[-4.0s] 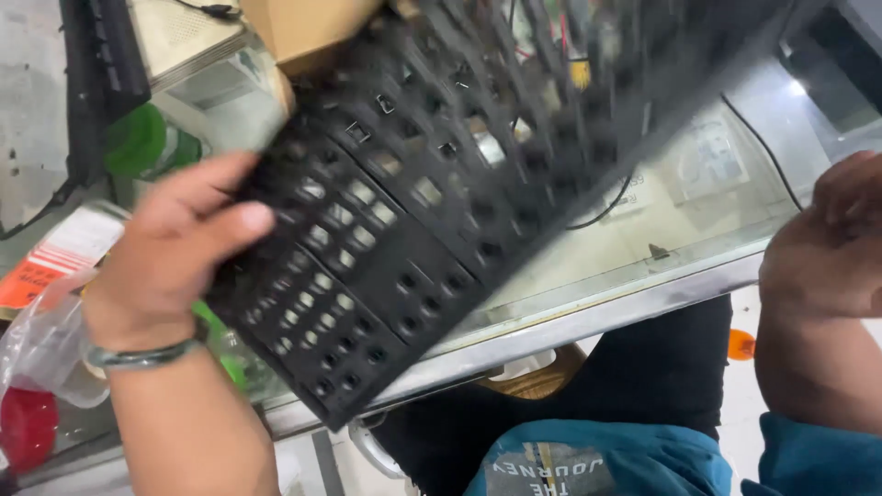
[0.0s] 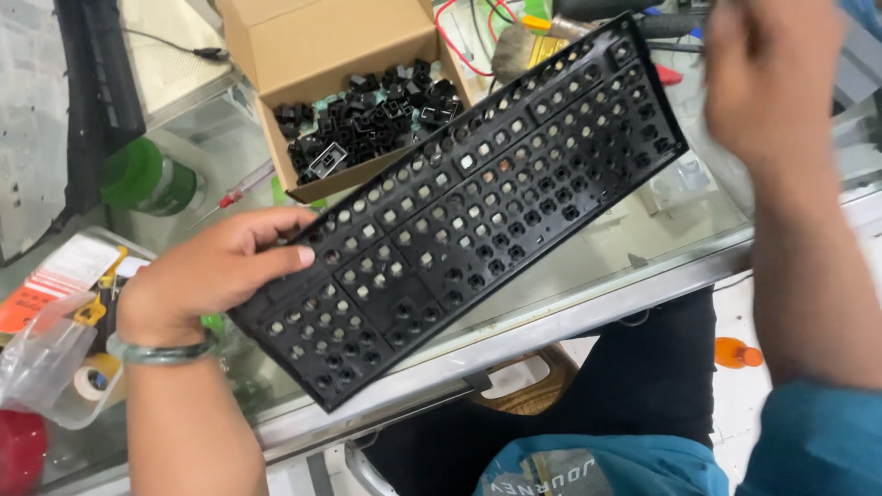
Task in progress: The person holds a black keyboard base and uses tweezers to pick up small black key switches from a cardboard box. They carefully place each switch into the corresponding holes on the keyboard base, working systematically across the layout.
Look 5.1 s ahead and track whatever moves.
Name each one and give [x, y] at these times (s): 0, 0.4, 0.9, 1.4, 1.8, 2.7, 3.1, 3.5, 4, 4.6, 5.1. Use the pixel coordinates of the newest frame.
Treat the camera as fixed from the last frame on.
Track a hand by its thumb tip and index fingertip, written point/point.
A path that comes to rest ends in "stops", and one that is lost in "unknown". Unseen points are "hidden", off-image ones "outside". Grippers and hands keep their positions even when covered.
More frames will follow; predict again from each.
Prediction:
black keyboard base: [466, 214] [464, 246] [459, 262] [463, 258] [466, 256] [465, 256] [460, 251] stops
metal tweezers: hidden [592, 222] [573, 233] [558, 245] [556, 244] [554, 242] [554, 241] [566, 241] [563, 231] stops
left hand: [309, 255]/[320, 229] [314, 315]/[348, 236] [361, 267]/[376, 251] [368, 291]/[310, 294] [366, 295]/[304, 291] [367, 294]/[307, 295] [362, 293]/[300, 280] stops

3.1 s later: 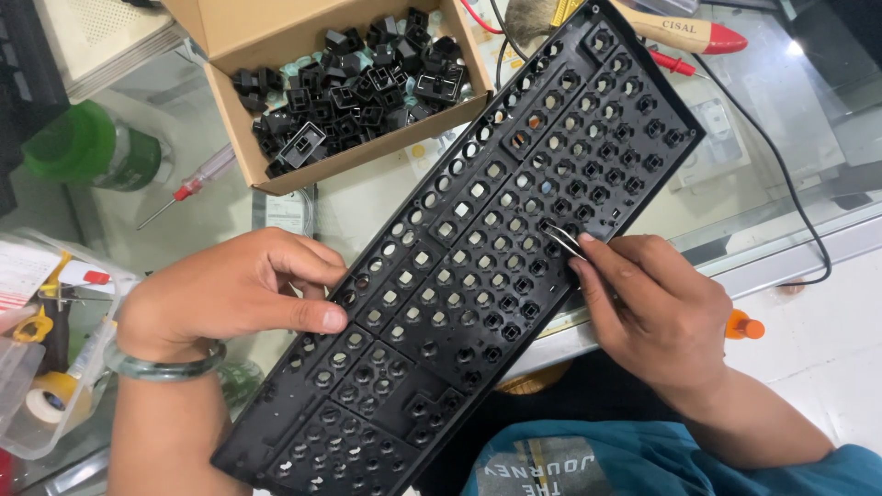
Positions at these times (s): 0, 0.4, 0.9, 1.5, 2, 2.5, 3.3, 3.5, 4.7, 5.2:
metal tweezers: [579, 251] [594, 253] [591, 237] [588, 235] [589, 234] [596, 233] [604, 213] [604, 214] [619, 198] [616, 197]
right hand: [580, 257]/[583, 241] [591, 254]/[599, 235] [589, 243]/[597, 226] [589, 241]/[594, 221] [589, 240]/[591, 224] [592, 237]/[601, 219] [603, 220]/[608, 198] [605, 218]/[608, 199] [616, 204]/[624, 183] [615, 204]/[619, 186]

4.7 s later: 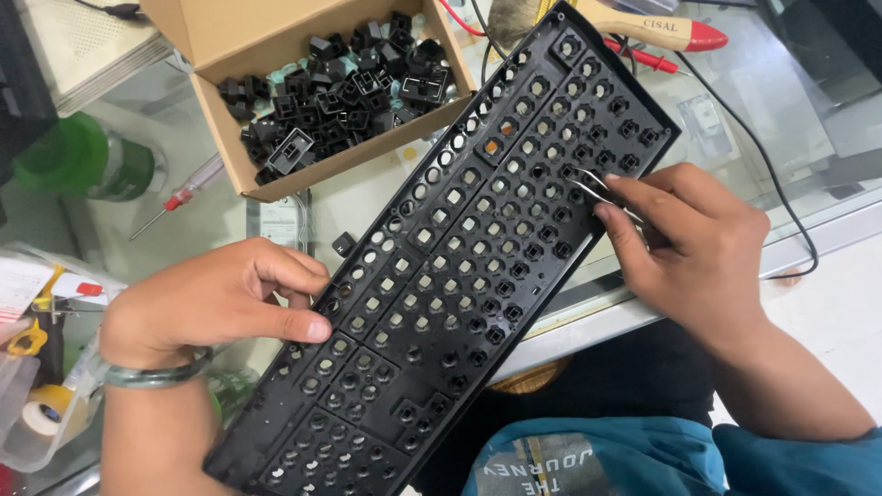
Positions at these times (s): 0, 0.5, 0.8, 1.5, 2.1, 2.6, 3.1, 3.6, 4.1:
metal tweezers: [605, 196] [602, 195] [600, 195] [601, 196] [601, 193] [601, 195] [618, 177] stops
right hand: [602, 202]/[609, 181] [601, 202]/[604, 184] [600, 203]/[602, 185] [605, 204]/[607, 183] [602, 203]/[605, 184] [604, 202]/[605, 185] [616, 185]/[625, 167] stops

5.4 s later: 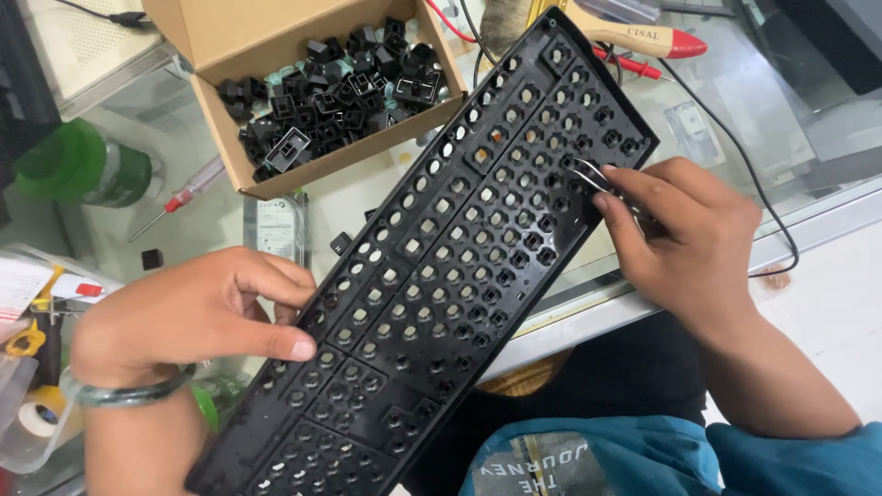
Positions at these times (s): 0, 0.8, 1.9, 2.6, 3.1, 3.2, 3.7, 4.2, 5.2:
metal tweezers: [604, 185] [600, 190] [597, 186] [597, 186] [595, 187] [595, 186] [623, 165] [609, 165] [611, 162]
left hand: [320, 344]/[236, 317] [322, 359]/[244, 334] [317, 353]/[234, 323] [319, 353]/[236, 330] [317, 354]/[232, 330] [316, 353]/[232, 327] [318, 344]/[239, 326] [318, 343]/[240, 334] [319, 345]/[244, 337]
right hand: [599, 191]/[605, 175] [599, 200]/[602, 179] [597, 195]/[600, 176] [598, 195]/[601, 176] [598, 195]/[599, 179] [596, 195]/[595, 181] [620, 173]/[628, 159] [607, 173]/[613, 154] [611, 170]/[613, 155]

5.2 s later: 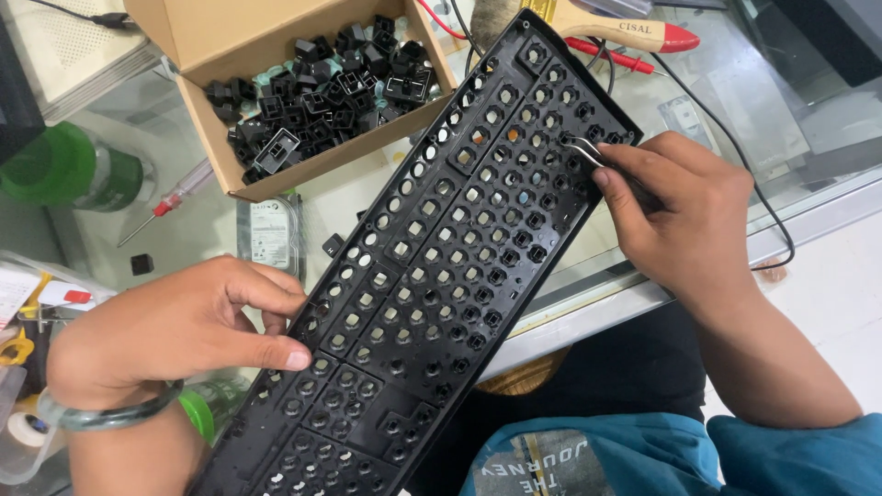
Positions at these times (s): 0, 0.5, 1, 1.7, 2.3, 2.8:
left hand: [314, 352]/[238, 347] [316, 351]/[229, 329] [315, 351]/[230, 334] [317, 351]/[233, 331] stops

